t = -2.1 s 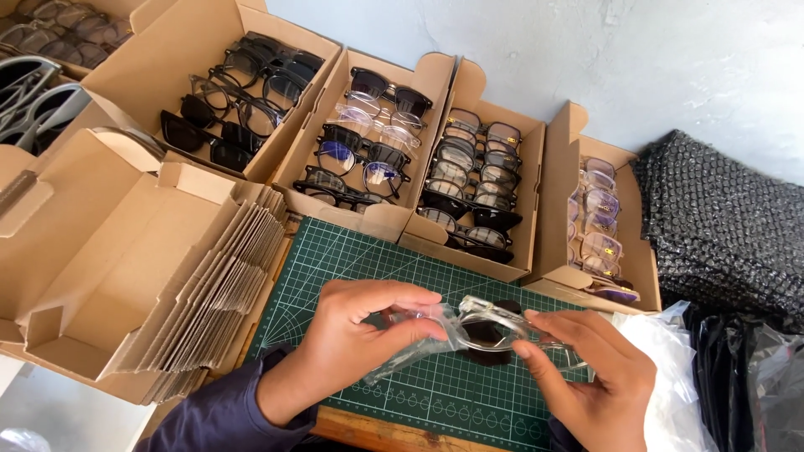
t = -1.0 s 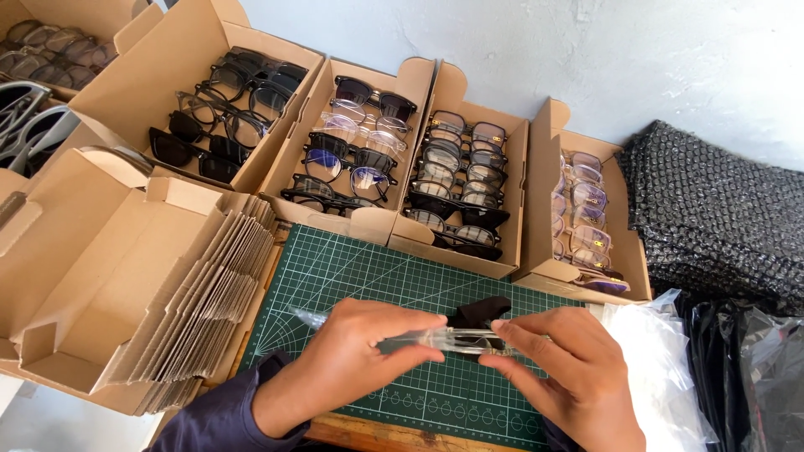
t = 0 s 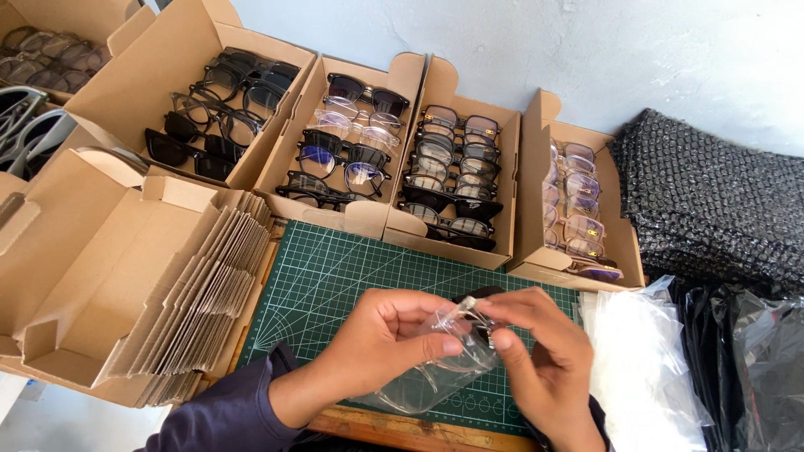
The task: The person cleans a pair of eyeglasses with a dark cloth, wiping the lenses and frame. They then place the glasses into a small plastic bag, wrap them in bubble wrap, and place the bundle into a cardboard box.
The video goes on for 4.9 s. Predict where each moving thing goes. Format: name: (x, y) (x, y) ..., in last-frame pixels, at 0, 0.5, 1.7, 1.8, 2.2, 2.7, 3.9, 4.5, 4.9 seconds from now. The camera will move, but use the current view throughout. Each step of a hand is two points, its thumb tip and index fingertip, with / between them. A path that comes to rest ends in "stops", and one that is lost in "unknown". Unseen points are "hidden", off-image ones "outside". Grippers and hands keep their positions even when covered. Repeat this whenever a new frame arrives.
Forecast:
clear-framed eyeglasses: (455, 339) (438, 347) (642, 381) (649, 380) (644, 375) (653, 373) (656, 397) (579, 342) (570, 348)
small clear plastic bag: (433, 367) (425, 366) (617, 390) (625, 389) (623, 382) (632, 381) (639, 406) (569, 350) (561, 357)
black bubble wrap sheet: (710, 183) (710, 183) (710, 183) (710, 183) (710, 183) (711, 187) (484, 331) (466, 348) (453, 340)
left hand: (456, 347)/(466, 314) (451, 335)/(460, 301) (759, 390)/(711, 320) (748, 263)/(738, 257) (688, 216)/(701, 191) (671, 203)/(672, 195) (362, 314)/(369, 295) (386, 363)/(412, 345) (368, 391)/(377, 363)
right hand: (493, 331)/(480, 309) (461, 339)/(459, 327) (638, 389)/(693, 365) (658, 385)/(703, 363) (643, 381)/(692, 364) (652, 380)/(698, 365) (667, 413)/(734, 411) (600, 343)/(627, 312) (589, 354)/(627, 309)

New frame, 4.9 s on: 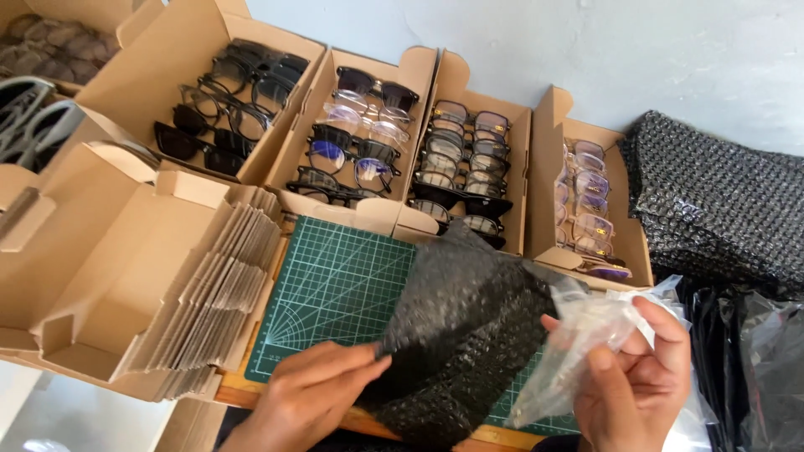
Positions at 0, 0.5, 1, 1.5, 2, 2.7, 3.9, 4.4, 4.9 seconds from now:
clear-framed eyeglasses: (580, 345) (423, 376) (442, 373) (440, 377) (441, 365) hidden hidden hidden hidden
small clear plastic bag: (572, 354) (419, 377) (435, 373) (440, 377) (438, 366) hidden hidden hidden hidden
black bubble wrap sheet: (459, 333) (457, 291) (458, 284) (466, 298) (463, 303) (448, 325) (467, 335) (457, 345) (430, 319)
left hand: (378, 384)/(388, 356) (388, 366)/(398, 314) (388, 413)/(409, 375) (384, 394)/(407, 359) (405, 398)/(412, 340) (409, 372)/(412, 364) (409, 351)/(394, 307) (420, 333)/(438, 293) (387, 318)/(386, 267)
right hand: (600, 351)/(639, 307) (431, 372)/(412, 352) (450, 395)/(453, 370) (465, 426)/(466, 380) (481, 395)/(479, 369) (445, 422)/(449, 382) (472, 383)/(487, 376) (450, 431)/(456, 393) (436, 407)/(437, 375)

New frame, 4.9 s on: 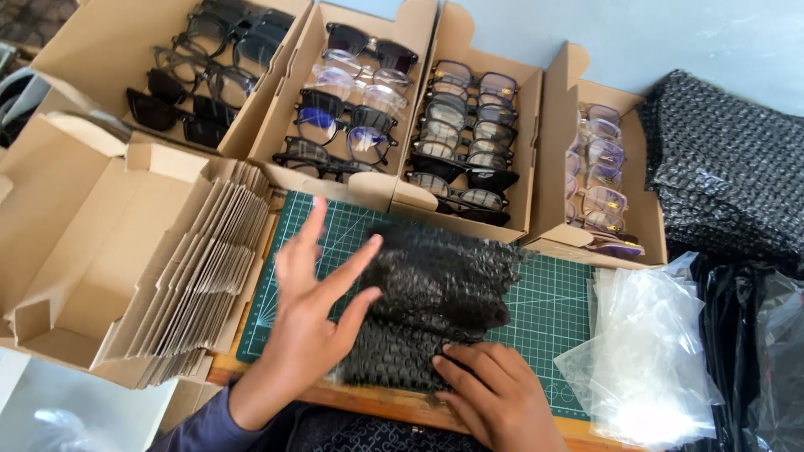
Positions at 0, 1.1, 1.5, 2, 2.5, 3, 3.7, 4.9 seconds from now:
small clear plastic bag: hidden hidden hidden (297, 284) hidden hidden hidden (255, 332)
black bubble wrap sheet: (427, 308) (404, 317) (401, 319) (385, 306) (299, 267) (257, 307) hidden (313, 277)
dark cleaning cloth: (485, 284) (485, 284) (485, 284) (529, 283) hidden hidden hidden (558, 289)
small folding cardboard box: (88, 249) (88, 249) (88, 249) (88, 249) (88, 249) (93, 251) (152, 238) (446, 322)
left hand: (382, 304)/(378, 251) (362, 387)/(370, 328) (360, 330)/(361, 285) (372, 355)/(375, 323) (308, 330)/(283, 294) (262, 357)/(238, 330) (260, 397)/(254, 366) (367, 346)/(374, 275)
right hand: (434, 395)/(435, 361) (425, 391)/(430, 340) (441, 346)/(457, 327) (526, 314)/(521, 301) (277, 371)/(293, 291) (127, 271)/(113, 280) (153, 343)/(123, 324) (527, 362)/(515, 318)

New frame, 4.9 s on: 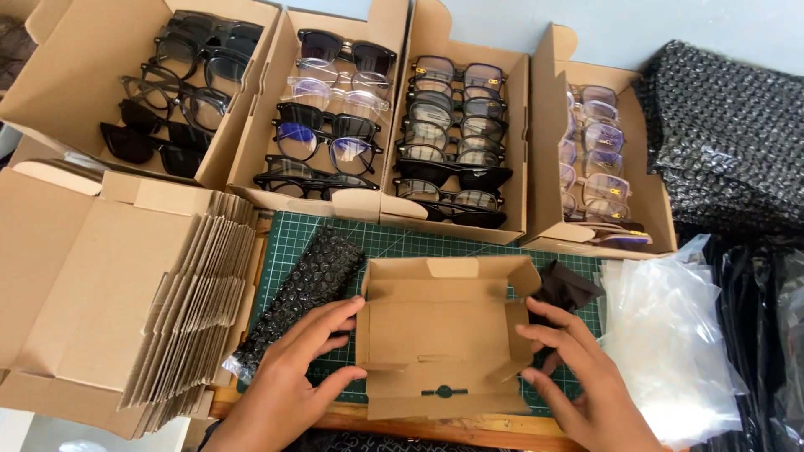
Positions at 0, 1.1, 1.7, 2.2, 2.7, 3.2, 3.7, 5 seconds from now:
small clear plastic bag: (239, 365) (239, 365) (239, 365) (239, 365) (228, 376) (238, 385) (336, 338) hidden
black bubble wrap sheet: (301, 295) (301, 295) (301, 295) (301, 295) (277, 331) (288, 340) (407, 344) (455, 342)
small folding cardboard box: (445, 333) (451, 317) (455, 315) (450, 324) (434, 355) (439, 354) (442, 306) (457, 323)
left hand: (360, 371)/(361, 296) (377, 368)/(382, 328) (391, 372)/(379, 341) (408, 368)/(406, 374) (396, 376)/(399, 377) (393, 378)/(399, 376) (397, 379)/(411, 372) (421, 393)/(405, 326)
right hand: (530, 373)/(514, 327) (500, 394)/(498, 349) (489, 388)/(493, 356) (464, 389)/(468, 372) (286, 295)/(250, 282) (302, 307)/(293, 313) (449, 377)/(412, 304) (540, 344)/(548, 323)

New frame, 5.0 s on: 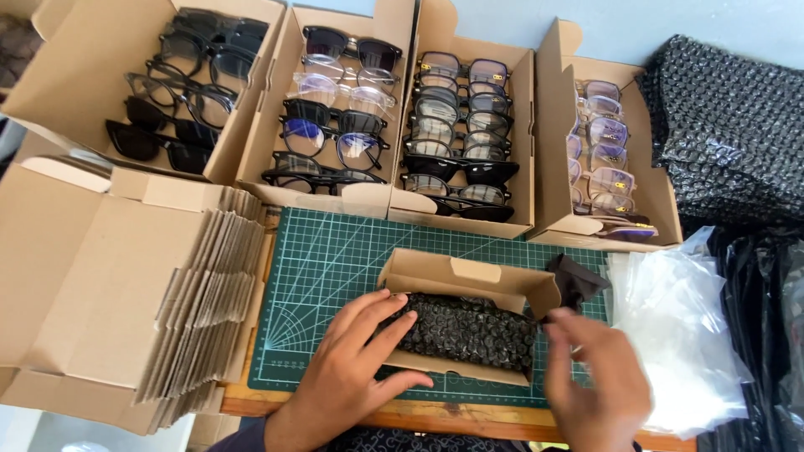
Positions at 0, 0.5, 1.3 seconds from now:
small folding cardboard box: (465, 314) (456, 326) (463, 334)
left hand: (432, 383)/(414, 317) (393, 332)/(370, 264) (401, 330)/(396, 300)
right hand: (548, 331)/(556, 311) (530, 343)/(554, 291) (529, 330)/(557, 302)

